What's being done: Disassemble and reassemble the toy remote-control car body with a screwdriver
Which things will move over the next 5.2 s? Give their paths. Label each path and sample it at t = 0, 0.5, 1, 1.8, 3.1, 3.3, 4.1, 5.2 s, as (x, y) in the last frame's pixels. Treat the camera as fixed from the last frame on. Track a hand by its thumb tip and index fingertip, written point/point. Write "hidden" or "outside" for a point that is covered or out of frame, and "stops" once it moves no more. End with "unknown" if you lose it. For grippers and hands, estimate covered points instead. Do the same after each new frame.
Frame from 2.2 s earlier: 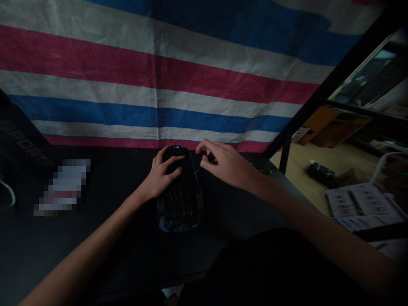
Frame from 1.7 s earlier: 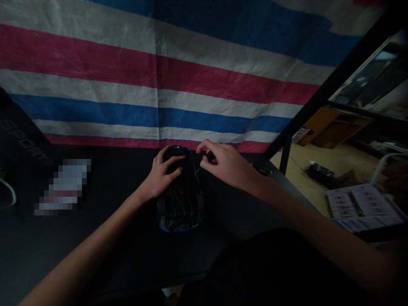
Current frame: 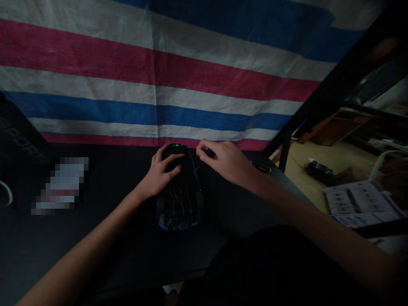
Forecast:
small black-handled screwdriver: (205, 156) (206, 156) (206, 155) (203, 156) (204, 154) (204, 153) (201, 155) (196, 154)
left hand: (181, 168)/(183, 157) (181, 168)/(183, 157) (181, 168)/(183, 157) (181, 168)/(183, 157) (183, 170)/(191, 168) stops
right hand: (200, 154)/(197, 155) (200, 153)/(197, 156) (200, 154)/(196, 156) (199, 153)/(197, 151) (197, 154)/(195, 154) (199, 153)/(197, 153) (197, 155)/(194, 153) (188, 152)/(189, 151)

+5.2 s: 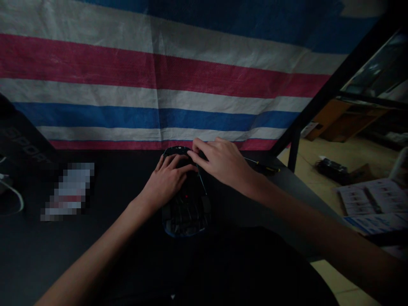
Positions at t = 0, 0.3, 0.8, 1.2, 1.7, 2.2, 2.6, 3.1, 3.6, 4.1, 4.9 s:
small black-handled screwdriver: (200, 156) (201, 150) (209, 149) (220, 166) (205, 176) (205, 180) stops
left hand: (186, 174)/(195, 170) (186, 173)/(196, 171) (183, 171)/(194, 170) (195, 176)/(198, 172) (196, 178)/(198, 175) (199, 179)/(196, 178) (199, 179)/(196, 178) (200, 181)/(200, 179) (200, 181)/(198, 179) (197, 177)/(194, 184) (196, 174)/(194, 180)
right hand: (192, 155)/(193, 153) (201, 156)/(196, 151) (211, 152)/(214, 144) (222, 160)/(218, 151) (206, 175)/(198, 165) (206, 178)/(196, 168) stops

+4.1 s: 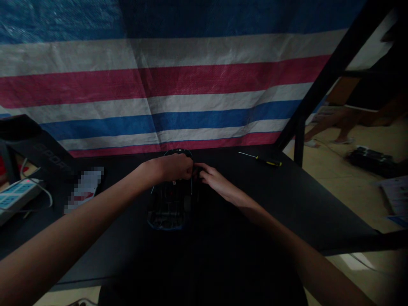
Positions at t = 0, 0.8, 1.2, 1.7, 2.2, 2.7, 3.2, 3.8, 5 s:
blue and black toy car: (171, 191) (171, 192) (171, 192) (171, 191) (176, 192) (178, 191) (182, 193) stops
small black-handled screwdriver: (199, 178) (199, 178) (213, 169) (217, 168) (213, 170) (209, 158) (160, 158) stops
left hand: (187, 175)/(185, 182) (185, 172)/(184, 178) (195, 174)/(202, 175) (189, 161)/(193, 158) (162, 170)/(160, 156) (161, 173)/(156, 152) (162, 174)/(159, 154) stops
right hand: (199, 174)/(189, 166) (199, 174)/(188, 166) (214, 163)/(206, 154) (216, 160)/(212, 151) (208, 165)/(208, 159) (209, 147)/(209, 150) (149, 154)/(157, 161) (150, 163)/(155, 165) (151, 163)/(153, 163)

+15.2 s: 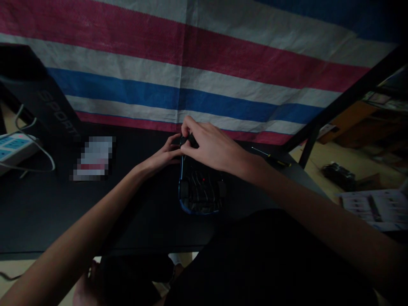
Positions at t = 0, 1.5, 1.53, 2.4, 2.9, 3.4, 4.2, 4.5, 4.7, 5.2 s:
right hand: (184, 143)/(180, 137) (184, 144)/(180, 139) (184, 146)/(179, 138) (196, 145)/(186, 148) (197, 148)/(187, 146) (180, 133)/(175, 139) (189, 142)/(184, 138) (189, 146)/(185, 144) (190, 146)/(187, 146) (197, 145)/(185, 142)

